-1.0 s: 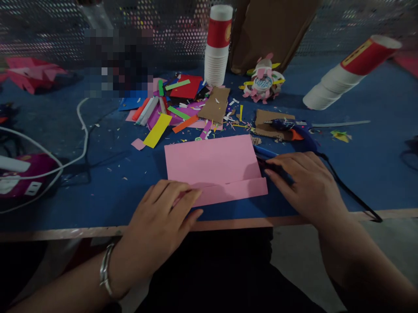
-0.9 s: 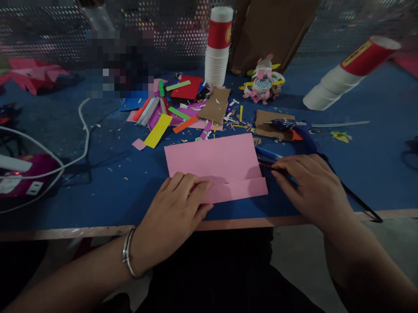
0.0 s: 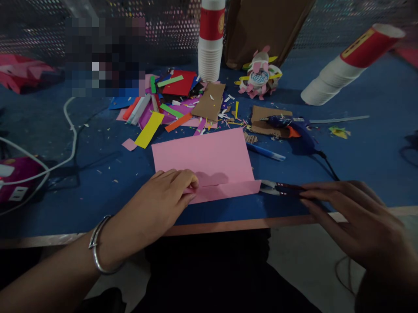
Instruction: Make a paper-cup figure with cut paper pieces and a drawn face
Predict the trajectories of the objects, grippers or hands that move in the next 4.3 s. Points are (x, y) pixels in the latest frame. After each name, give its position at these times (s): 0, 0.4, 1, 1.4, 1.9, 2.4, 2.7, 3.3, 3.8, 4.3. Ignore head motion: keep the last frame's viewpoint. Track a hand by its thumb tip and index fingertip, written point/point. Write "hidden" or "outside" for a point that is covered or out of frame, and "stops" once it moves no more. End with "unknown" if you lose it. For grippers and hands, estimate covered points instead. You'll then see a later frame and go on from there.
dark thread snips: (285, 189) (284, 192) (276, 195) (272, 194) (269, 195) (259, 197) (254, 198) (241, 201) (235, 202) (227, 205)
left hand: (191, 190)/(196, 191) (191, 191)/(195, 192) (194, 203)/(244, 192) (199, 206)/(243, 188) (209, 215)/(243, 187) (224, 238)/(242, 186) (223, 239)/(243, 185) (221, 240)/(243, 185) (221, 241)/(243, 186) (216, 207)/(243, 185)
right hand: (307, 202)/(302, 198) (307, 203)/(302, 201) (301, 204)/(290, 199) (302, 204)/(288, 201) (299, 204)/(285, 202) (293, 203)/(277, 205) (288, 205)/(270, 205) (280, 207)/(263, 207) (275, 208)/(256, 209) (268, 208)/(249, 212)

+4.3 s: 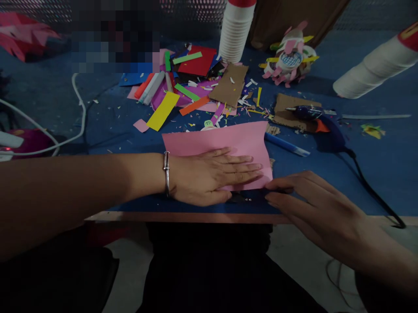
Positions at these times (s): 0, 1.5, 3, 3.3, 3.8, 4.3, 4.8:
dark thread snips: (252, 197) (213, 201) (210, 201) (209, 202) (208, 202) (191, 203) (180, 204)
left hand: (232, 198)/(261, 177) (227, 182)/(245, 178) (211, 190)/(231, 173) (210, 190)/(233, 172) (211, 191)/(236, 174) (211, 186)/(235, 170) (210, 183)/(234, 168)
right hand: (287, 204)/(266, 206) (250, 212)/(232, 214) (244, 206)/(228, 211) (245, 207)/(227, 212) (244, 208)/(224, 212) (222, 207)/(209, 214) (205, 208)/(199, 216)

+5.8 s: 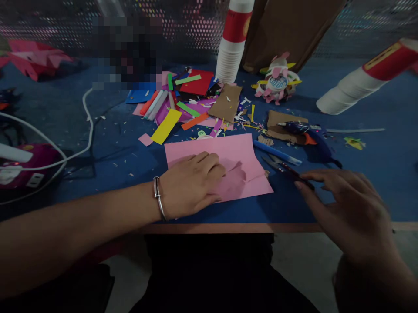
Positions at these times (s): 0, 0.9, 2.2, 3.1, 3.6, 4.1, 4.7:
pink paper sheet: (217, 166) (213, 165) (225, 105) stops
pink paper strip: (230, 180) (254, 227) (217, 134) (223, 141) (222, 146) (221, 154) (221, 162)
left hand: (220, 197)/(221, 178) (238, 216)/(235, 210) (214, 148)/(220, 140) (221, 169)/(223, 167) (225, 149)/(221, 157) (226, 159)/(222, 160) (232, 189)/(228, 162)
right hand: (302, 184)/(303, 178) (242, 128)/(238, 132) (226, 144)/(224, 146) (227, 139)/(233, 117) (224, 144)/(229, 129) (224, 142)/(231, 136) (224, 149)/(229, 143)

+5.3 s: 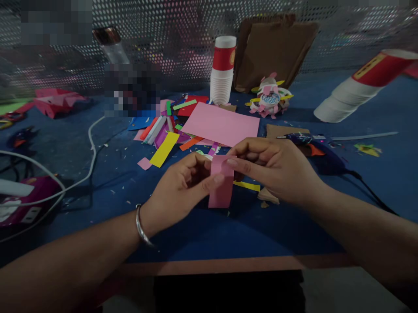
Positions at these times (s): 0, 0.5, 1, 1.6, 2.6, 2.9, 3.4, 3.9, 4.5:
pink paper strip: (221, 182) (207, 167) (218, 166) (219, 170) (219, 173) (219, 175) (218, 177) (220, 186) (223, 180)
left hand: (227, 181)/(217, 173) (208, 154)/(191, 158) (218, 170)/(208, 170) (212, 173)/(211, 177) (214, 178)/(212, 177) (226, 183)/(220, 181) (222, 191)/(224, 191) (229, 199)/(226, 205) (233, 195)/(227, 199)
right hand: (221, 166)/(226, 165) (230, 179)/(211, 175) (227, 169)/(225, 167) (226, 174)/(228, 164) (221, 172)/(223, 171) (221, 173)/(224, 172) (223, 172)/(225, 174) (219, 179)/(225, 181) (222, 172)/(230, 172)

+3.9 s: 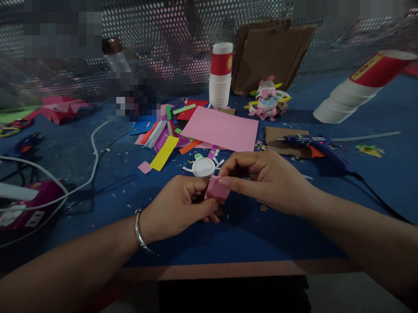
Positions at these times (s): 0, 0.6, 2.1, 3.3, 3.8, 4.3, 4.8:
pink paper strip: (217, 189) (220, 183) (217, 174) (221, 182) (220, 180) (207, 170) (206, 165)
dark thread snips: hidden hidden hidden hidden hidden (301, 196) (290, 189)
left hand: (226, 202)/(224, 208) (230, 198)/(225, 202) (218, 177)/(216, 161) (222, 176)/(222, 187) (226, 178)/(221, 182) (212, 165)/(207, 171) (212, 167)/(206, 172)
right hand: (216, 182)/(222, 184) (218, 175)/(227, 175) (221, 179)/(222, 174) (220, 184)/(228, 181) (219, 180)/(226, 178) (268, 169)/(270, 171) (298, 195)/(300, 198)

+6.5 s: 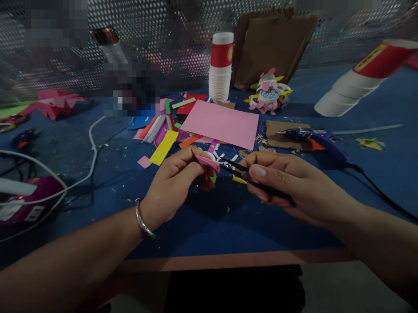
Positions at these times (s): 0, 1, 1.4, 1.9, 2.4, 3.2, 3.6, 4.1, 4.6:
pink paper strip: (208, 163) (222, 178) (221, 178) (222, 180) (224, 184) (211, 168) (212, 170) (224, 181) (224, 181)
dark thread snips: (240, 170) (241, 184) (240, 184) (237, 185) (235, 183) (243, 179) (243, 180) (241, 189) (238, 188)
left hand: (209, 168)/(213, 168) (213, 182)/(224, 182) (210, 181)/(222, 180) (212, 185)/(224, 184) (214, 188)/(225, 189) (211, 174)/(214, 172) (210, 176)/(215, 175) (215, 187)/(223, 188) (215, 186)/(223, 188)
right hand: (243, 166)/(242, 178) (241, 181)/(251, 202) (242, 180)/(252, 204) (238, 182)/(251, 206) (238, 179)/(253, 204) (249, 175)/(259, 206) (249, 177)/(262, 206) (240, 185)/(254, 211) (238, 184)/(253, 211)

